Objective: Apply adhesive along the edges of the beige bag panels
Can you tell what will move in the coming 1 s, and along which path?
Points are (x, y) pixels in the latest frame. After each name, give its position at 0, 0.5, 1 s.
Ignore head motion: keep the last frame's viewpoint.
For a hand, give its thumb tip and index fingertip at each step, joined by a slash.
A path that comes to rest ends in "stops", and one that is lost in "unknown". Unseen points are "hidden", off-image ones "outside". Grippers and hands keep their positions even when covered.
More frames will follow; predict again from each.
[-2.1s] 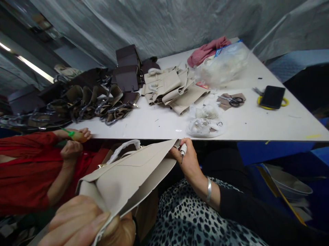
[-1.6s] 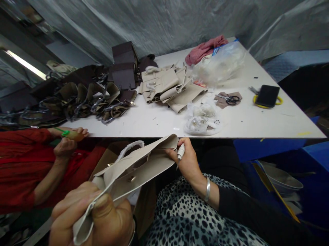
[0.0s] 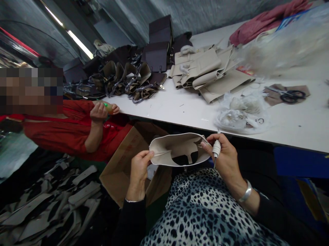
white-handled adhesive applicator: (217, 148) (224, 145) (217, 150)
left hand: (155, 152)/(153, 153) (151, 156)/(148, 146) (152, 162)/(149, 148)

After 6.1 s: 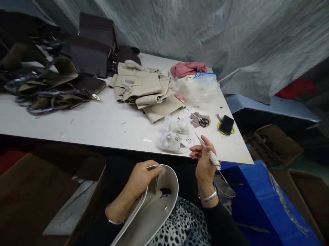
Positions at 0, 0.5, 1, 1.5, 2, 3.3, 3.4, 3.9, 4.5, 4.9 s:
beige bag panel with gold clasp: (150, 208) (155, 189) (153, 185) (150, 184) (149, 186) (145, 190) (144, 190) (142, 192) stops
white-handled adhesive applicator: (213, 159) (196, 151) (190, 149) (192, 145) (189, 149) (182, 150) stops
left hand: (163, 168)/(161, 170) (164, 159)/(161, 162) (162, 155)/(159, 160) (161, 154)/(158, 158) (160, 155)/(157, 159) (155, 156)/(153, 159) (155, 156)/(153, 159) (153, 156)/(152, 159) stops
right hand: (208, 145)/(200, 139) (192, 144)/(190, 141) (185, 145)/(182, 139) (185, 143)/(186, 140) (183, 146)/(183, 143) (189, 144)/(182, 146) (188, 142)/(182, 145) (185, 139)/(180, 142) (186, 140)/(180, 142) (187, 140)/(181, 142)

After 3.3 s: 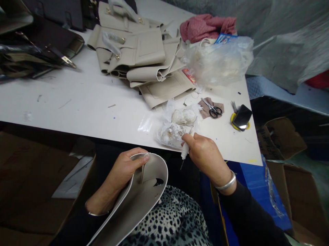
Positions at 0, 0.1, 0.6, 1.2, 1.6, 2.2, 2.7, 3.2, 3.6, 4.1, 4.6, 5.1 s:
beige bag panel with gold clasp: (136, 202) (135, 202) (133, 203) (131, 205) (131, 204) (138, 198) (139, 199) (139, 202) (139, 204) (142, 205) (142, 211) (145, 215)
white-handled adhesive applicator: (186, 149) (184, 149) (183, 146) (183, 147) (185, 146) (202, 142) (196, 144) (218, 156) (207, 153) (203, 148) (209, 153) (198, 152)
left hand: (151, 156)/(149, 158) (151, 156)/(149, 158) (148, 156)/(147, 158) (147, 157)/(146, 159) (147, 156)/(146, 158) (152, 156)/(148, 158) (154, 156)/(149, 158) (156, 158)/(152, 163) (155, 159)/(152, 162) (158, 159)/(156, 161) (163, 163)/(161, 164) (168, 167)/(167, 169)
right hand: (196, 143)/(186, 143) (195, 142)/(187, 143) (191, 137)/(185, 140) (193, 138)/(185, 140) (194, 139)/(185, 139) (193, 138)/(195, 137) (190, 139)/(190, 136) (206, 145)/(199, 137) (193, 145)/(191, 146) (189, 143)/(188, 144) (193, 146)/(191, 147) (183, 151)/(180, 156)

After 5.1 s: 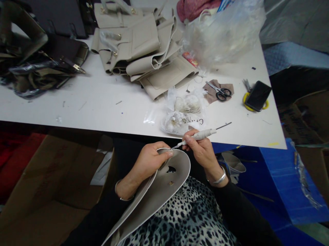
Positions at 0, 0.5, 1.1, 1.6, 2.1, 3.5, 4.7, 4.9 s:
beige bag panel with gold clasp: (154, 193) (157, 195) (157, 192) (149, 187) (148, 189) (152, 200) (153, 212) (153, 216)
white-handled adhesive applicator: (202, 135) (195, 134) (213, 134) (206, 133) (209, 139) (201, 178) (218, 193) (198, 185)
left hand: (173, 153)/(172, 155) (175, 156)/(174, 158) (172, 154)/(171, 157) (164, 144)/(160, 145) (165, 147)/(162, 148) (173, 159)/(170, 158) (179, 168)/(174, 165) (182, 171)/(176, 168)
right hand: (185, 136)/(183, 141) (180, 139)/(180, 146) (197, 129)/(193, 134) (193, 128)/(191, 129) (193, 130)/(190, 132) (182, 172)/(178, 170) (204, 178)/(203, 176) (182, 179)/(191, 176)

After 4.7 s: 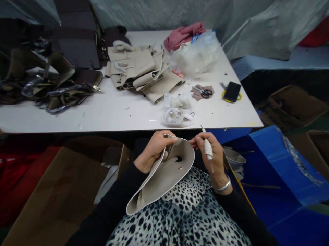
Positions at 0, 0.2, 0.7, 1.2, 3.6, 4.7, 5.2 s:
beige bag panel with gold clasp: (163, 174) (165, 175) (163, 177) (164, 180) (145, 69) stops
beige bag panel with gold clasp: (133, 66) (133, 66) (133, 66) (133, 66) (67, 26) (105, 170) (83, 218)
white-handled adhesive applicator: (208, 147) (194, 146) (185, 144) (187, 145) hidden (169, 153) (179, 159)
left hand: (179, 140)/(176, 140) (181, 141)/(177, 142) (183, 143)/(176, 146) (179, 138)/(176, 145) (26, 7)/(30, 15) unknown
right hand: (196, 138)/(196, 140) (182, 144)/(188, 140) (175, 145)/(183, 141) (175, 145)/(181, 147) unknown

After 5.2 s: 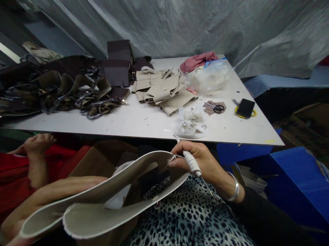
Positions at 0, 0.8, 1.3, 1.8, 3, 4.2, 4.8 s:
beige bag panel with gold clasp: (116, 197) (170, 168) (175, 147) (174, 144) (180, 150) stops
white-handled adhesive applicator: (191, 162) (186, 155) (196, 147) (212, 132) (209, 128) (212, 127) (202, 127)
right hand: (168, 164)/(173, 160) (176, 150)/(175, 150) (187, 142)/(183, 139) (201, 127)/(199, 126) (200, 125)/(199, 128) (200, 124)/(199, 128) (192, 130)/(191, 135)

